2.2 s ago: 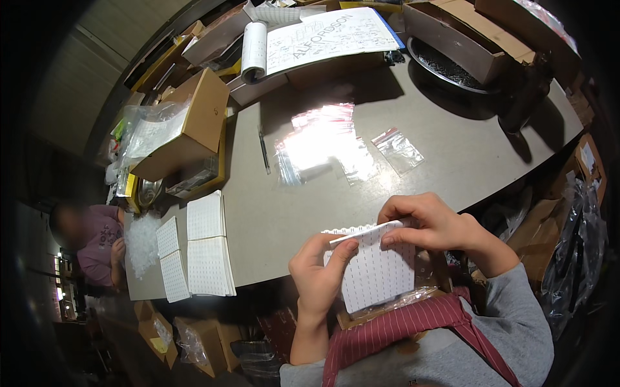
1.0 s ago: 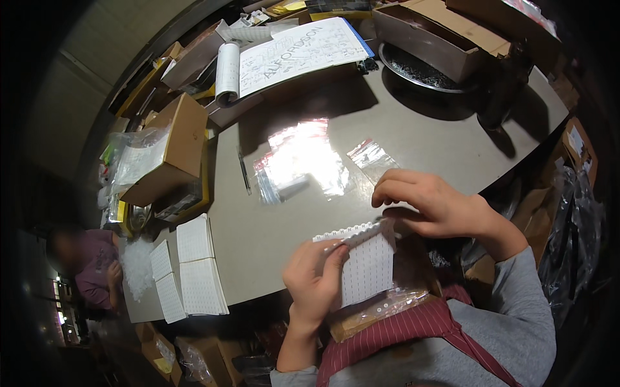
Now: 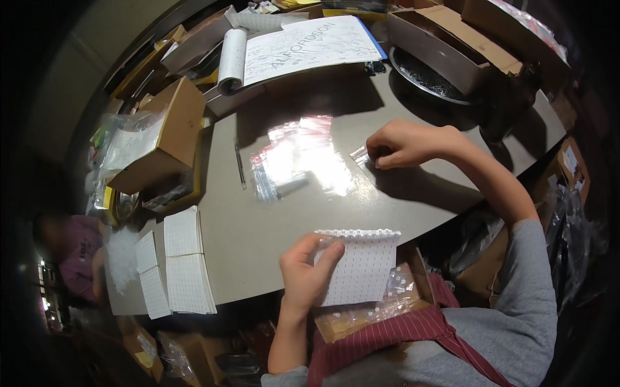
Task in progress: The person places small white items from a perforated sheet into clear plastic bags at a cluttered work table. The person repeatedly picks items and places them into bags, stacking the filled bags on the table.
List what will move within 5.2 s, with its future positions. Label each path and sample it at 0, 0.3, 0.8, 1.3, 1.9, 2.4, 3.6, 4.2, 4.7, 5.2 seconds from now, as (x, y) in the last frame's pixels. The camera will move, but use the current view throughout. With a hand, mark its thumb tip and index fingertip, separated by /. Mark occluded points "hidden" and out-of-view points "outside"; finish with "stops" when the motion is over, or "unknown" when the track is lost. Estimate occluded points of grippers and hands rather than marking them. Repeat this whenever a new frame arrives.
white perforated sticker sheets: (358, 266) (359, 265) (361, 266) (373, 280) (390, 277) (359, 279) (311, 284) (302, 283) (294, 287) (315, 278)
small clear zip bag: (367, 163) (367, 164) (373, 188) (337, 228) (337, 228) (337, 228) (337, 228) (350, 230) (365, 269) hidden
small clear zip bag: (336, 177) (336, 177) (336, 177) (336, 177) (337, 180) (371, 190) (389, 237) hidden hidden hidden
left hand: (338, 247)/(337, 241) (340, 248)/(337, 242) (345, 253)/(341, 247) (356, 279)/(356, 270) (381, 270)/(378, 267) (340, 267)/(331, 266) (277, 281)/(277, 275) (268, 279)/(269, 278) (256, 285)/(258, 288) (285, 280)/(284, 274)
right hand: (383, 164)/(382, 157) (379, 160)/(375, 138) (374, 169)/(385, 152) (377, 194)/(362, 190) (349, 209)/(345, 199) (377, 247)/(371, 231) (388, 232)/(398, 204) (365, 210)/(358, 202) (386, 254)/(393, 219) (399, 230)/(396, 216)

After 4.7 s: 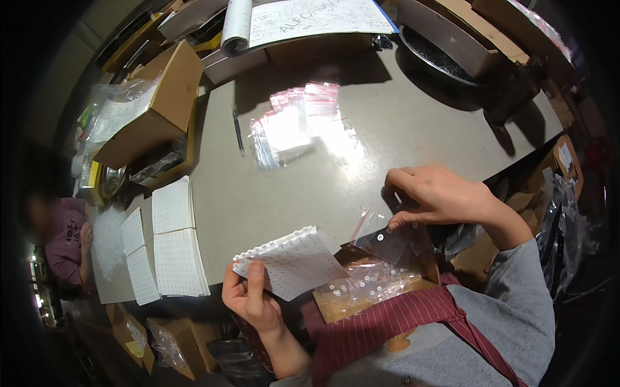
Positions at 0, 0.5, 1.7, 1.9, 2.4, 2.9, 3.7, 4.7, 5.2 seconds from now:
white perforated sticker sheets: (295, 263) (320, 252) (351, 242) (351, 241) (361, 254) (382, 269) (351, 262) (332, 278) (329, 278)
small clear zip bag: hidden hidden (320, 139) (327, 144) (337, 196) (327, 197) (327, 197) (327, 197) (346, 206)
small clear zip bag: hidden hidden hidden hidden (331, 148) (331, 148) (331, 148) (391, 214) hidden
left hand: (254, 261)/(256, 265) (287, 255)/(285, 248) (325, 224)/(323, 223) (325, 226)/(322, 226) (338, 248)/(336, 240) (375, 266)/(372, 258) (329, 257)/(326, 250) (292, 266)/(300, 262) (285, 267)/(294, 262)
right hand: (393, 227)/(400, 191) (409, 200)/(405, 186) (344, 142)/(345, 134) (341, 136)/(344, 123) (352, 185)/(354, 170) (377, 171)/(362, 162) (359, 227)/(344, 208) (398, 197)/(401, 180) (354, 193)/(353, 178)

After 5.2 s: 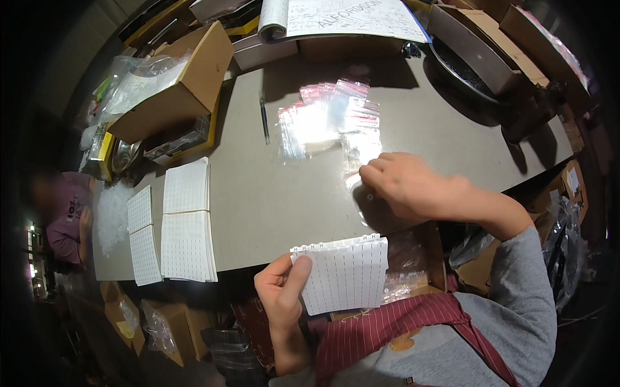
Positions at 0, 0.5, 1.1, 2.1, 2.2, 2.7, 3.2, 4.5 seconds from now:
white perforated sticker sheets: (344, 275) (353, 269) (357, 260) (370, 263) (377, 261) (395, 256) (408, 249) (398, 259)
small clear zip bag: (361, 152) (361, 152) (361, 152) (361, 152) (397, 174) (397, 176) (388, 195) (389, 205)
small clear zip bag: hidden hidden hidden (360, 159) (360, 159) (360, 159) (360, 159) (396, 157)
left hand: (301, 261)/(310, 256) (323, 255)/(325, 249) (328, 247)/(330, 242) (341, 256)/(341, 249) (353, 255)/(352, 246) (373, 252)/(372, 246) (386, 255)/(387, 247) (380, 251)/(380, 249)
right hand: (374, 193)/(375, 179) (393, 234)/(384, 217) (403, 234)/(392, 225) (418, 185)/(415, 176) (409, 182)/(409, 173) (391, 168)/(400, 144) (395, 176)/(396, 176) (398, 199)/(399, 182)

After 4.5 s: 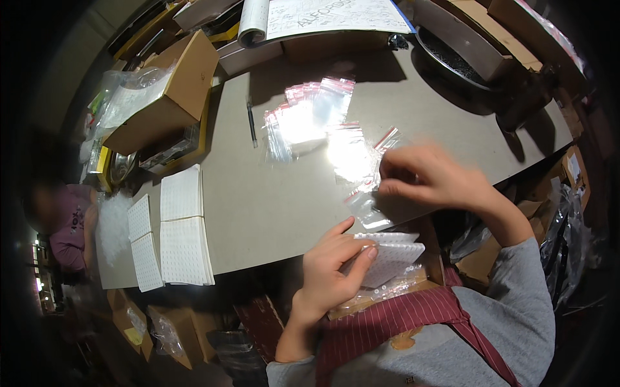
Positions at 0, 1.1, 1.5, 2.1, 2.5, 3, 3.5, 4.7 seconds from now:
white perforated sticker sheets: (391, 256) (422, 251) (424, 250) (415, 261) (371, 268) (353, 272) (361, 274) (396, 264)
small clear zip bag: (368, 208) (368, 208) (368, 208) (368, 208) (368, 208) (368, 208) (368, 208) (336, 201)
small clear zip bag: (386, 152) (390, 151) (395, 153) (393, 165) (419, 231) hidden hidden hidden
small clear zip bag: (349, 155) (349, 155) (349, 155) (349, 155) (349, 155) (349, 155) (349, 155) (388, 152)
left hand: (372, 249)/(372, 246) (409, 245)/(410, 243) (413, 243)/(411, 244) (399, 257)/(401, 256) (338, 261)/(347, 256) (320, 263)/(324, 256) (326, 262)/(330, 258) (370, 251)/(374, 249)
right hand: (389, 194)/(391, 177) (414, 149)/(414, 140) (416, 132)/(419, 123) (406, 165)/(405, 134) (438, 228)/(424, 208) (399, 259)/(389, 242) (379, 223)/(377, 211) (411, 154)/(407, 143)

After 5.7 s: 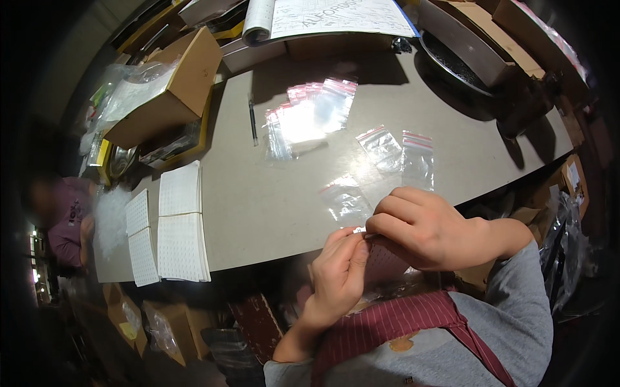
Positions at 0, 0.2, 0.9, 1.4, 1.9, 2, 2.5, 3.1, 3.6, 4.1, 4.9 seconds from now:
white perforated sticker sheets: (384, 257) (386, 257) (390, 259) (386, 257) (389, 271) (394, 281) (401, 282) (399, 255) (396, 256) (391, 268) (402, 247)
small clear zip bag: (344, 199) (344, 199) (344, 199) (344, 199) (360, 211) (382, 249) hidden hidden hidden hidden hidden
small clear zip bag: (380, 149) (380, 149) (380, 149) (380, 149) (377, 166) (373, 201) hidden hidden hidden hidden hidden
small clear zip bag: hidden hidden hidden hidden hidden hidden (412, 178) (354, 151) (368, 163) (368, 163) (354, 172)
left hand: (365, 244)/(367, 238) (364, 247)/(368, 240) (356, 258)/(366, 247) (361, 252)/(366, 249) (362, 264)/(370, 259) (369, 277)/(378, 271) (371, 278)/(377, 272) (370, 247)/(374, 242) (370, 240)/(373, 235) (352, 243)/(365, 240) (381, 217)/(383, 217)
right hand: (399, 252)/(380, 229) (399, 240)/(381, 220) (370, 212)/(366, 203) (395, 142)/(392, 129) (393, 153)/(394, 121) (391, 188)/(385, 147) (416, 165)/(420, 152) (360, 148)/(374, 139) (384, 220)/(373, 204) (378, 212)/(372, 197) (374, 159)/(375, 147)

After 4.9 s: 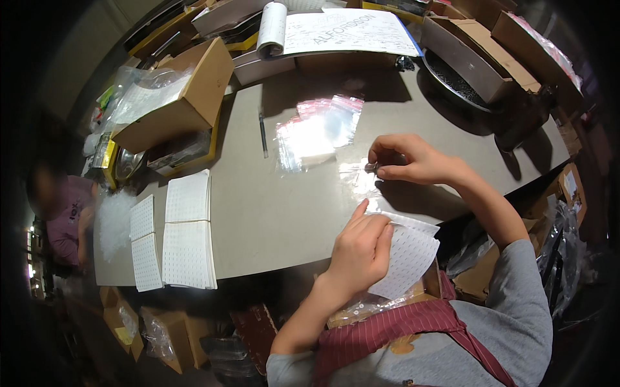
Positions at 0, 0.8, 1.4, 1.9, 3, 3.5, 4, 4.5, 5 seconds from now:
white perforated sticker sheets: (405, 256) (386, 247) (362, 260) (366, 264) (305, 277) (338, 239) (358, 219) (358, 235) (361, 222)
small clear zip bag: (360, 186) (343, 196) (343, 196) (343, 196) hidden hidden hidden hidden hidden
small clear zip bag: hidden (375, 175) (375, 175) (370, 174) (387, 267) hidden hidden hidden hidden
left hand: (385, 228)/(387, 228) (351, 241)/(355, 236) (323, 240)/(326, 235) (324, 238)/(326, 234) (246, 274)/(261, 265) (297, 229)/(306, 224) (327, 205)/(323, 202) (319, 207)/(320, 202) (324, 217)/(325, 207)
right hand: (378, 173)/(379, 163) (392, 180)/(392, 166) (410, 238)/(396, 225) (389, 174)/(392, 161) (413, 256)/(396, 245) (361, 221)/(353, 201) (369, 194)/(358, 175) (365, 195)/(362, 192) (379, 189)/(373, 186)

